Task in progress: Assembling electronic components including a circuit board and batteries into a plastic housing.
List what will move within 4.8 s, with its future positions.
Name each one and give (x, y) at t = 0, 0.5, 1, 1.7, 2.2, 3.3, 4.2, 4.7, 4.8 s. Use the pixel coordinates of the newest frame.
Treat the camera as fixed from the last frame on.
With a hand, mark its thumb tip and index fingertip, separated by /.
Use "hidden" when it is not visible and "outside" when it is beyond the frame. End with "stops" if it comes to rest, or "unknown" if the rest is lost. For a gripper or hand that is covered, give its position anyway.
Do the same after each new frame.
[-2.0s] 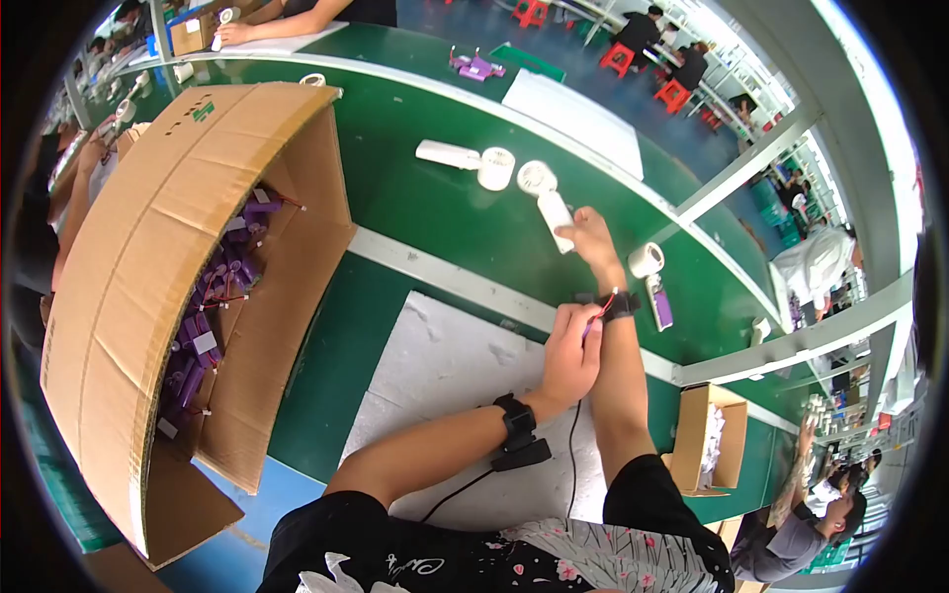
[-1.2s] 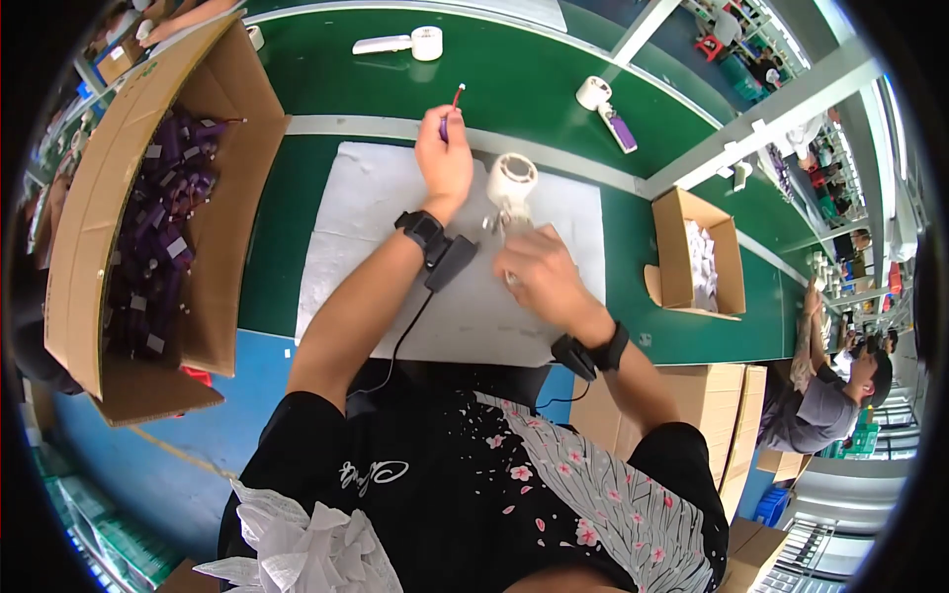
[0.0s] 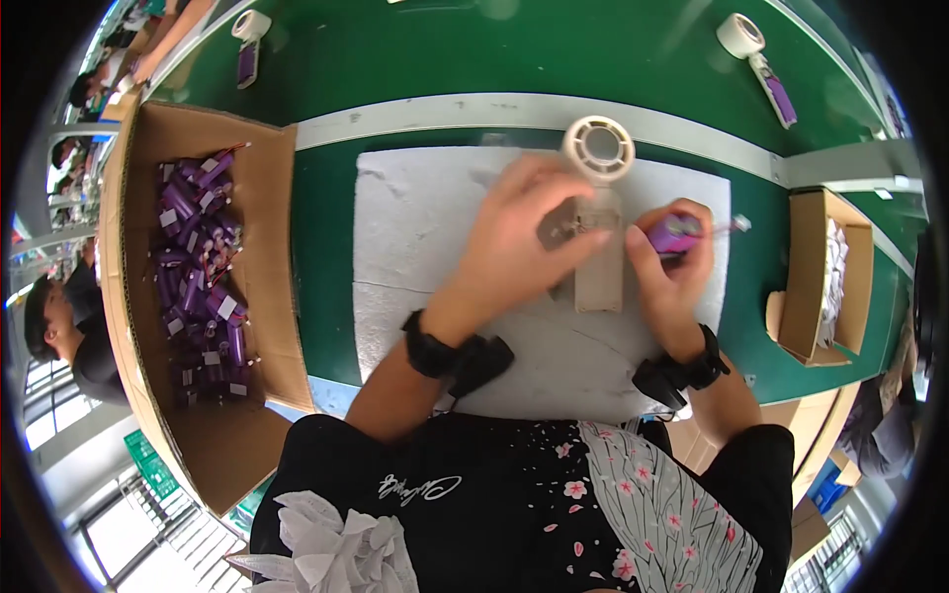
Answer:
white handheld fan housing: (599, 211) (598, 227) (586, 230) (579, 244) (579, 241) (575, 248) stops
purple battery pack with wire lead: (672, 234) (622, 245) (617, 254) (646, 232) (627, 247) (645, 244) hidden hidden hidden
left hand: (596, 234)/(591, 195) (568, 257)/(570, 218) (542, 235)/(568, 230) (560, 245)/(583, 234) (558, 243)/(574, 232) (580, 217)/(584, 222) (571, 245)/(592, 208) (564, 239)/(580, 200) (562, 238)/(574, 201)
right hand: (628, 231)/(658, 214) (588, 237)/(605, 227) (586, 252)/(597, 241) (610, 225)/(620, 220) (633, 213)/(614, 217) (603, 223)/(598, 208) (599, 232)/(592, 217) stops

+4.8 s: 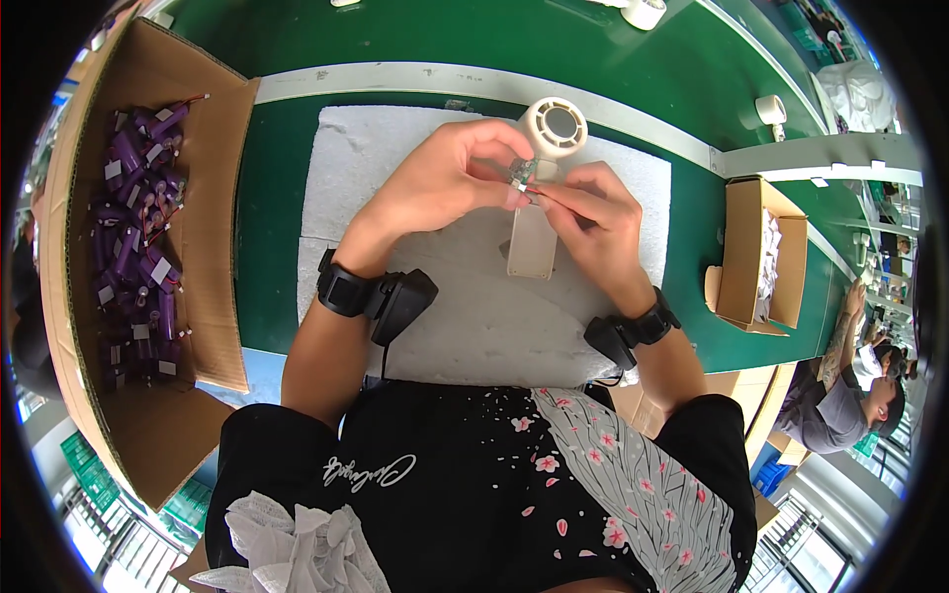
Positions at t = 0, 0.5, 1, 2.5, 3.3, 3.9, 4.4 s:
small green circuit board: (522, 175) (522, 175) (520, 173) (535, 175) (547, 181) stops
right hand: (546, 202)/(540, 185) (548, 202)/(540, 185) (548, 201)/(539, 183) (546, 201)/(543, 184) (544, 195)/(552, 166) stops

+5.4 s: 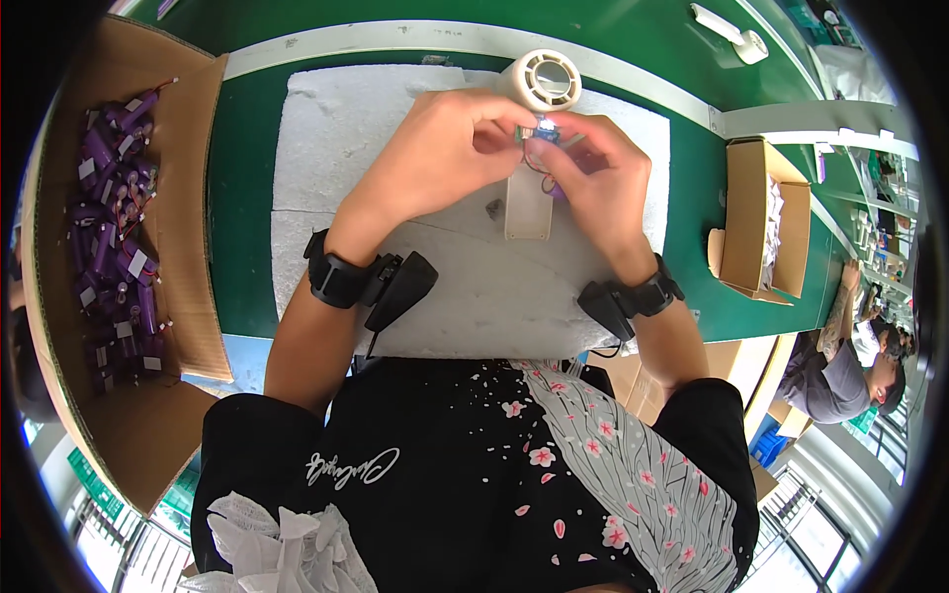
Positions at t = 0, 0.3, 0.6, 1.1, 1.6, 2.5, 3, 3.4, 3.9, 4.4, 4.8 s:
purple battery pack with wire lead: (571, 173) (577, 171) (573, 177) (593, 171) (597, 177) (599, 176) (603, 177) (603, 177) (600, 176) (593, 191) (591, 200)
small green circuit board: (541, 130) (539, 135) (537, 141) (541, 147) (546, 148) (549, 148) (551, 148) (553, 149) (550, 148) (545, 155) (547, 143)
left hand: (512, 155)/(532, 126) (513, 166)/(525, 124) (518, 169)/(531, 126) (533, 169)/(540, 127) (537, 175)/(543, 136) (541, 172)/(546, 131) (532, 168)/(553, 142) (532, 155)/(562, 136) (523, 152)/(545, 130) (519, 151)/(551, 144) (521, 142)/(557, 131)
right hand: (537, 146)/(545, 119) (547, 143)/(552, 123) (545, 153)/(550, 135) (557, 156)/(556, 134) (563, 157)/(564, 135) (562, 157)/(568, 135) (563, 157)/(570, 135) (563, 158)/(570, 136) (563, 157)/(567, 133) (561, 155)/(571, 149) (565, 178)/(569, 149)

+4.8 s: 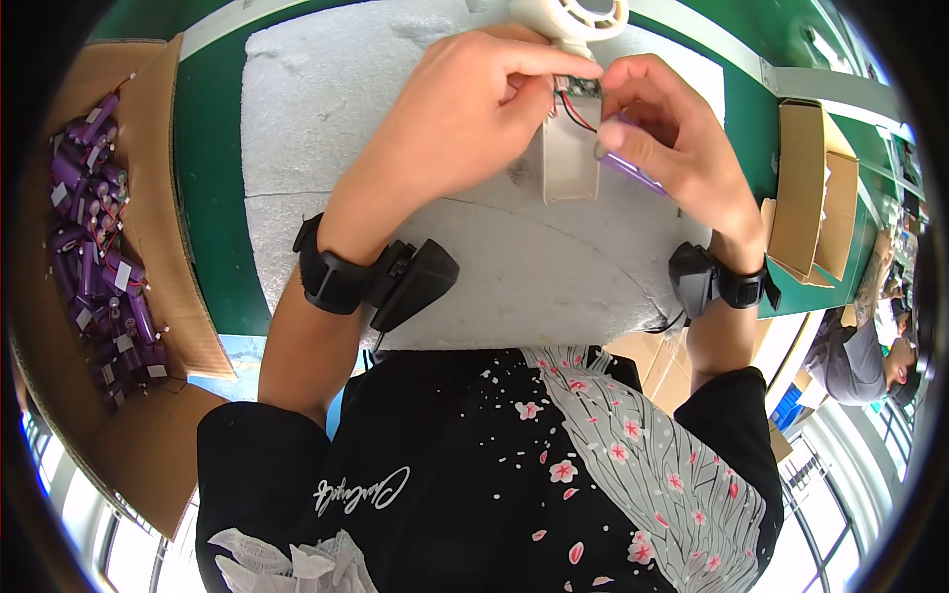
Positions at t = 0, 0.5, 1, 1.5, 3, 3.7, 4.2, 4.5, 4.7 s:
white handheld fan housing: (572, 92) (549, 76) (548, 76) (551, 80) stops
purple battery pack with wire lead: (633, 159) (631, 128) (660, 118) (676, 104) (624, 154) (565, 133) stops
small green circuit board: (575, 86) (548, 61) (547, 61) (550, 64) (549, 64) (565, 63) stops
left hand: (541, 85)/(587, 70) (521, 84)/(559, 45) (540, 84)/(560, 47) (560, 83)/(562, 42) (559, 74)/(561, 41) (551, 65)/(569, 41) (561, 66)/(578, 40) stops
right hand: (600, 130)/(604, 94) (609, 172)/(587, 91) (718, 201)/(598, 54) (762, 161)/(613, 47) (638, 215)/(597, 89) (585, 186)/(560, 86) (593, 173)/(566, 103) (596, 172)/(565, 103) (586, 172)/(570, 106)

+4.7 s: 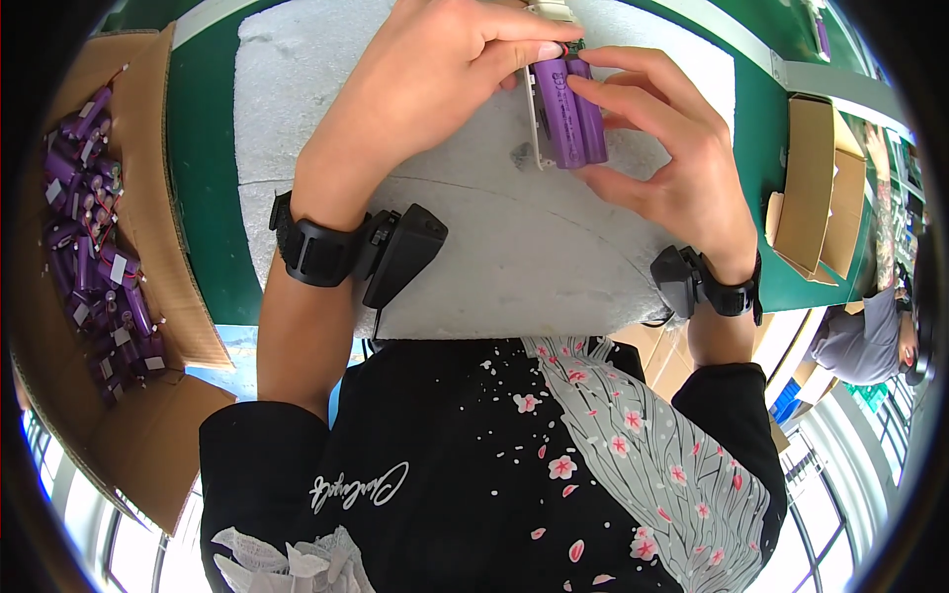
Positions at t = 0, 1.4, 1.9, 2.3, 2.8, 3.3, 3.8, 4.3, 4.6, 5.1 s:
white handheld fan housing: (558, 65) (556, 64) (559, 62) (561, 66) (556, 50) (570, 87) (599, 80) outside stops
purple battery pack with wire lead: (571, 111) (564, 109) (566, 105) (566, 109) (562, 109) (570, 153) (602, 145) outside stops
small green circuit board: (571, 47) (558, 42) (552, 41) (553, 49) (559, 39) (567, 65) (575, 91) hidden hidden hidden
second purple battery pack with wire lead: hidden hidden hidden hidden hidden hidden hidden (64, 147) (80, 104) (90, 114)
left hand: (567, 43)/(582, 23) (550, 49)/(563, 25) (565, 87)/(577, 29) (564, 98)/(575, 32) (557, 87)/(569, 34) (564, 135)/(583, 73) (575, 122)/(605, 72) outside (122, 64)/(90, 70) (112, 101)/(98, 95)
right hand: (591, 158)/(576, 90) (585, 155)/(557, 78) (582, 148)/(584, 100) (578, 159)/(578, 103) (581, 158)/(588, 71) (580, 106)/(589, 102) (608, 201)/(586, 112) outside (548, 58)/(540, 57) (532, 68)/(527, 72)

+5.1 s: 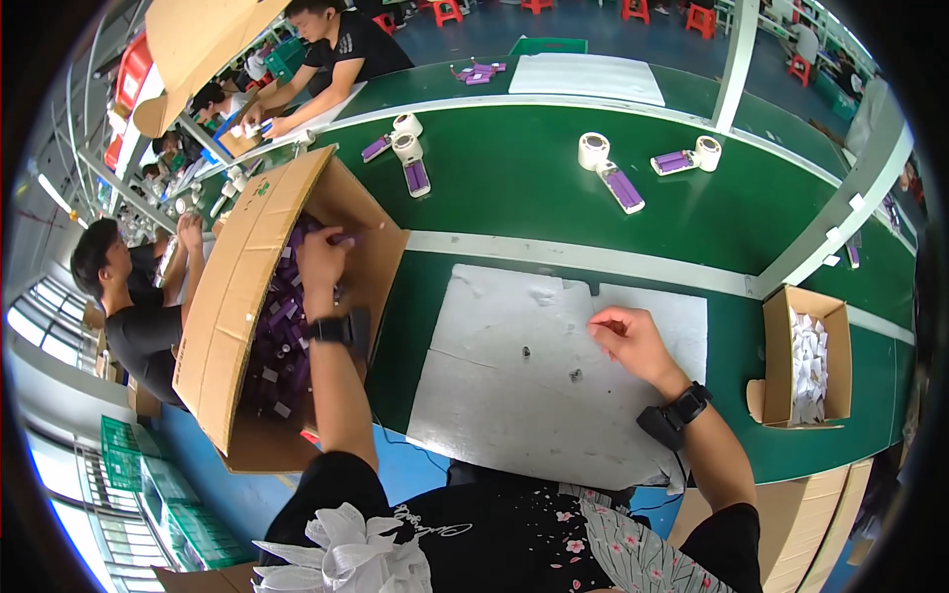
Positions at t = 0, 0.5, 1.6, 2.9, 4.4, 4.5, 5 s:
second purple battery pack with wire lead: (340, 239) (651, 280) (619, 269) (626, 283) stops
left hand: (350, 243)/(339, 228) (651, 292)/(657, 271) (647, 279)/(643, 262) (651, 293)/(653, 279) (641, 292)/(647, 281) stops
right hand: (591, 331)/(588, 333) (646, 289)/(623, 291) (645, 292)/(632, 301) (637, 307)/(623, 324) (632, 308)/(617, 325) stops

